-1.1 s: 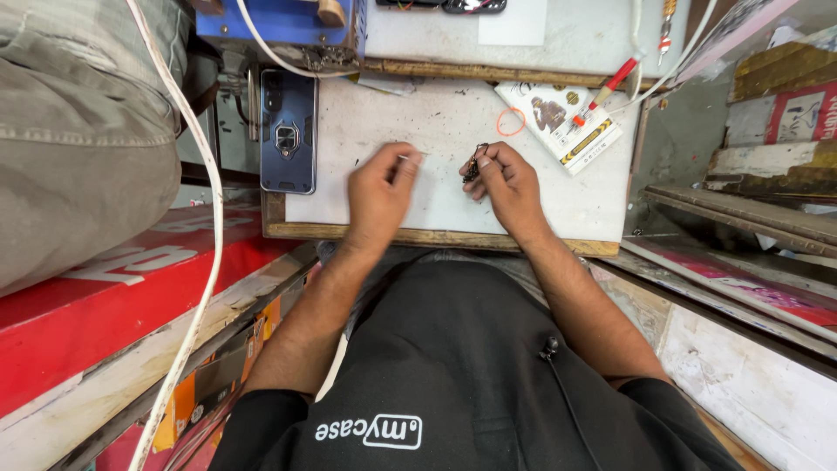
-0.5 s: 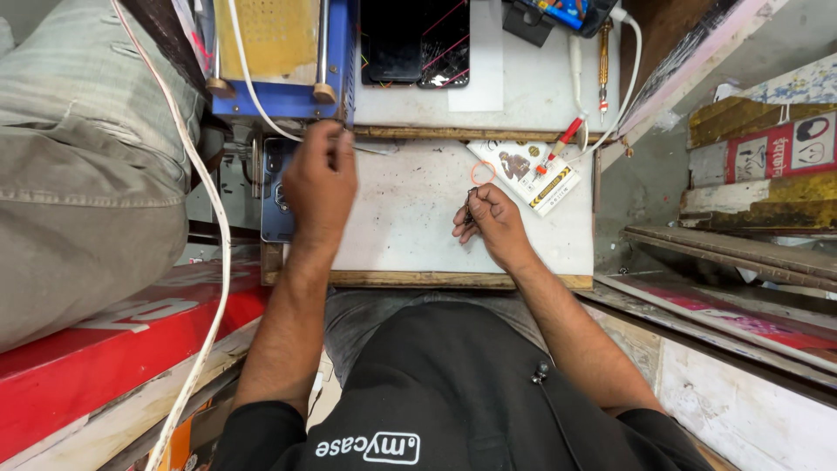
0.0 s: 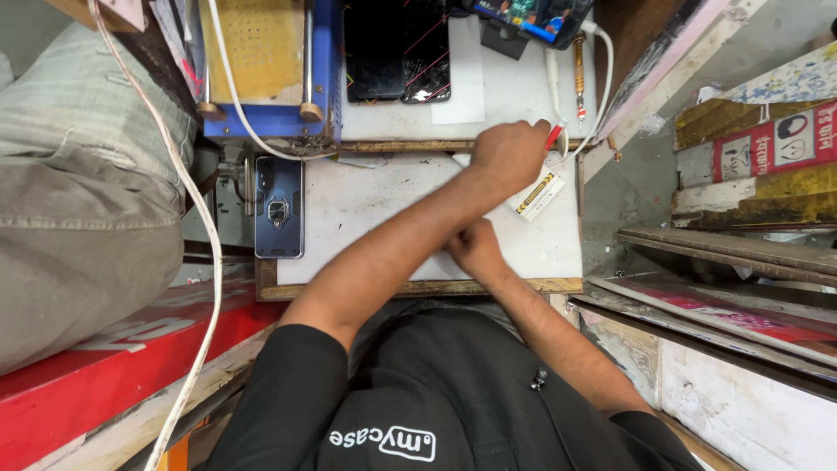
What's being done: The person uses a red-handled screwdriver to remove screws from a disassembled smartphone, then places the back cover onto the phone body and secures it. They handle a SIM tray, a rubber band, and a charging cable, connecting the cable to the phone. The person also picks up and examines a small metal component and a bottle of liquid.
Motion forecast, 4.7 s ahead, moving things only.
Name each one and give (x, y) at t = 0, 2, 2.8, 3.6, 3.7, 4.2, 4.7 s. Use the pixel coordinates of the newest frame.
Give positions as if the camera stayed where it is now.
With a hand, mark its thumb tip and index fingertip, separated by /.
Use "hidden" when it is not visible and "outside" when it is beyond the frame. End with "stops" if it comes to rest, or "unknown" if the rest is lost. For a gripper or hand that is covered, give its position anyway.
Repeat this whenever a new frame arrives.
small black phone component: hidden (440, 214) (471, 212) (465, 213) stops
red-handled screwdriver: (553, 136) (590, 79) stops
white toothbrush: (555, 86) (322, 42) (275, 190) (235, 245) (237, 244) (239, 230) (245, 223)
left hand: (542, 154)/(540, 136) outside (288, 200)/(283, 172) (318, 198)/(320, 176) (323, 199)/(321, 179) (322, 194)/(320, 173) (328, 188)/(321, 165)
right hand: (441, 232)/(440, 221) (439, 226)/(438, 217) (467, 211)/(461, 188) stops

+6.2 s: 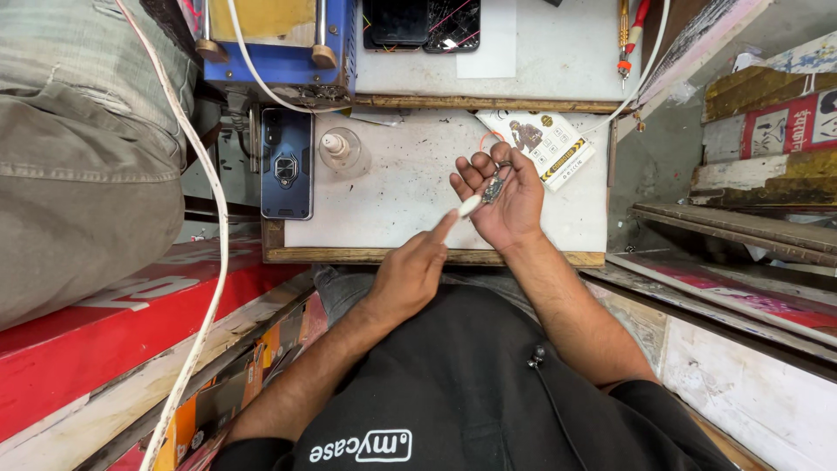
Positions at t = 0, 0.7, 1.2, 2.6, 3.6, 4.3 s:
small black phone component: (493, 188) (500, 177) (505, 168) hidden (501, 182) hidden
white toothbrush: (460, 212) (486, 189) (476, 203) (473, 197) (484, 204) (474, 199)
left hand: (444, 249)/(450, 208) (455, 244)/(482, 201) (461, 241)/(492, 198) (452, 238)/(486, 198) stops
right hand: (513, 149)/(500, 160) (504, 152)/(492, 144) (515, 144)/(501, 126) (509, 144)/(494, 132) (509, 146)/(500, 135) (504, 150)/(490, 143)

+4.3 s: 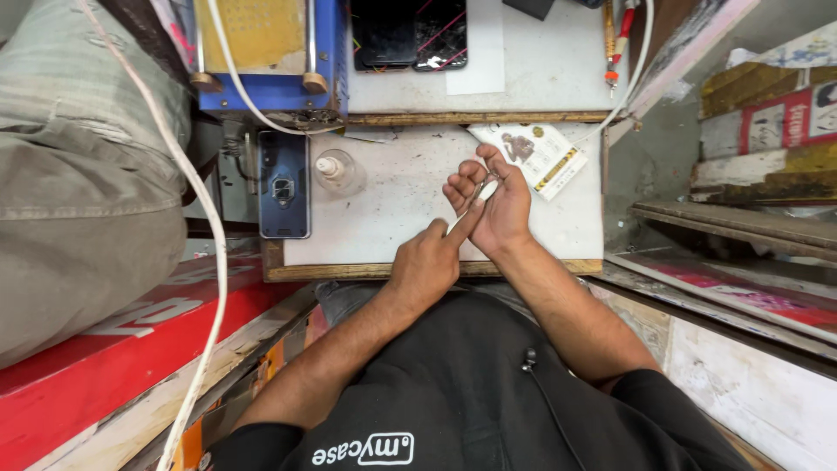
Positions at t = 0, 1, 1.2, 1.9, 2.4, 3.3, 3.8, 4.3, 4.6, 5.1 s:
small black phone component: hidden (486, 191) (454, 195) (438, 227) (442, 229) (442, 232) (438, 230) (438, 228) (450, 206) (473, 200)
white toothbrush: (471, 209) (456, 209) (440, 184) (424, 227) (427, 229) (427, 229) (423, 226) (422, 227) (432, 201) (440, 215)
cracked phone with pink bands: (442, 34) (442, 34) (442, 34) (436, 15) (403, 18) (369, 28) stops
black phone panel: (385, 33) (385, 33) (385, 33) (385, 33) (362, 19) hidden hidden hidden hidden hidden
left hand: (448, 251)/(478, 211) (455, 233)/(453, 195) (457, 206)/(444, 198) (438, 239)/(429, 237) (442, 239)/(433, 239) (441, 241)/(433, 239) (439, 240)/(432, 236) (439, 237)/(432, 236) (446, 223)/(438, 215) (435, 243)/(433, 206)
right hand: (499, 160)/(485, 153) (500, 157)/(486, 146) (470, 168)/(447, 156) (448, 21)/outside (430, 39)/outside (520, 12)/outside unknown

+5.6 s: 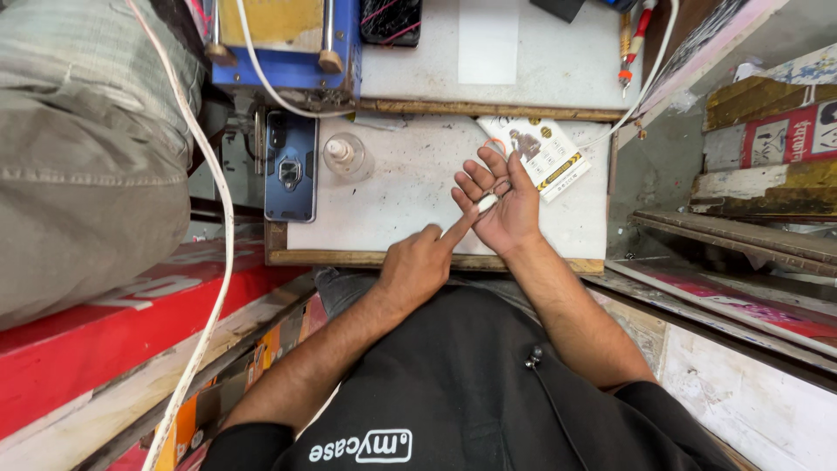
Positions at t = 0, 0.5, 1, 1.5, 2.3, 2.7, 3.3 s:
white toothbrush: (479, 209) (484, 198) (482, 194) (481, 196) (487, 200) (488, 189) (453, 145)
left hand: (446, 244)/(473, 209) (450, 244)/(477, 205) (448, 240)/(475, 201) (447, 237)/(478, 200) (450, 237)/(485, 200) (450, 231)/(482, 195) (440, 189)/(439, 135)
right hand: (517, 154)/(483, 153) (520, 154)/(485, 149) (523, 152)/(486, 146) (527, 144)/(486, 139) (537, 143)/(495, 136) (533, 144)/(491, 130) (542, 155)/(511, 148)

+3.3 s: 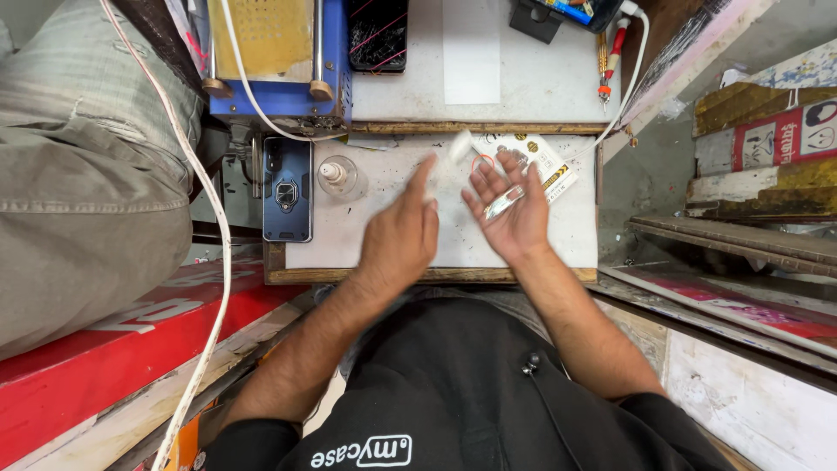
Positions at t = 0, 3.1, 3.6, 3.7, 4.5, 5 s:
small black phone component: (504, 203) (466, 240) (465, 240) (466, 238) hidden hidden
white toothbrush: (445, 162) (516, 82) stops
opened smartphone with exposed battery: hidden hidden hidden hidden (426, 168) (414, 196)
right hand: (533, 168)/(502, 162) (478, 203)/(447, 207) (478, 203)/(445, 207) (478, 201)/(447, 206) (552, 163)/(536, 174) (611, 28)/(617, 6)

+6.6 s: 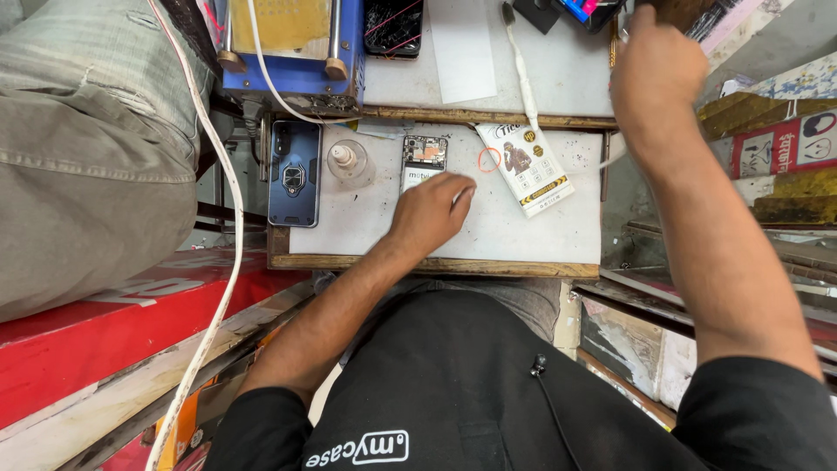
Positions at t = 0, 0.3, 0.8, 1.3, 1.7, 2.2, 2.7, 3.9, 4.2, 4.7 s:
clear spray bottle: (348, 161) (348, 161) (348, 161) (348, 161) (348, 161) (348, 161) (348, 161) (348, 161) (348, 161) (471, 206)
white printed box with yellow stripe: (527, 166) (527, 166) (527, 166) (484, 206) (539, 157) stops
white charging cable: (327, 122) (330, 117) (455, 249) (461, 154) (474, 187) (456, 147) (457, 150) (460, 146) (463, 152) (463, 152)
left hand: (469, 195)/(472, 187) (474, 262)/(479, 243) (447, 267)/(452, 264) (418, 261)/(408, 257) (419, 257)/(405, 256) (421, 255)/(408, 258) (427, 253)/(414, 256) (426, 241)/(408, 242) (369, 193)/(328, 173) (467, 232)/(447, 189)
right hand: (626, 41)/(647, 19) (599, 220)/(598, 211) (444, 254)/(446, 246) (482, 221)/(499, 172) (495, 215)/(498, 180) (435, 216)/(429, 162) (434, 231)/(429, 162) (430, 219)/(427, 160) (461, 187)/(462, 165) (465, 230)/(477, 183)

